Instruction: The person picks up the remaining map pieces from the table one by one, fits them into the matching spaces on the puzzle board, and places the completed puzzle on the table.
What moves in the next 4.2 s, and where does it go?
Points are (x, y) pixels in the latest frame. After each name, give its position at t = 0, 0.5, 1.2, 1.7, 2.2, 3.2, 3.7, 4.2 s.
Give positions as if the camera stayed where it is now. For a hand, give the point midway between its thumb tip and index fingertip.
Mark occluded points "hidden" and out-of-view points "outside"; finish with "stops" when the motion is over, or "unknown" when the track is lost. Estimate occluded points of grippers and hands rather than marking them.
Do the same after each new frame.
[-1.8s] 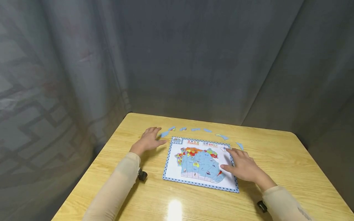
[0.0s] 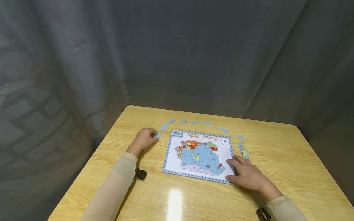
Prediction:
light blue ocean puzzle piece: (158, 135) (162, 136) (172, 148) (175, 156) (177, 160) stops
left hand: (159, 137) (163, 138) (173, 152) (177, 161) (178, 164) (181, 167) stops

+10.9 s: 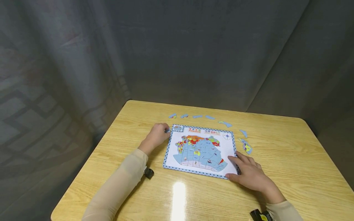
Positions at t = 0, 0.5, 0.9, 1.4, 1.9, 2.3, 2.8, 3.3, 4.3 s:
long light blue puzzle piece: (168, 131) (169, 133) (170, 136) (172, 138) (172, 140) (172, 141) (173, 143) (174, 147) (174, 150)
left hand: (171, 133) (172, 135) (173, 136) (175, 139) (175, 141) (176, 142) (175, 145) (175, 147) (176, 148)

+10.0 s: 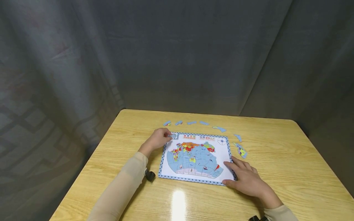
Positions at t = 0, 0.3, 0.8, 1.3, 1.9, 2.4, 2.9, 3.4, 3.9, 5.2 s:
left hand: (173, 138) (172, 137) (171, 135) (170, 134) (169, 133) (169, 131) (169, 129) (170, 127) stops

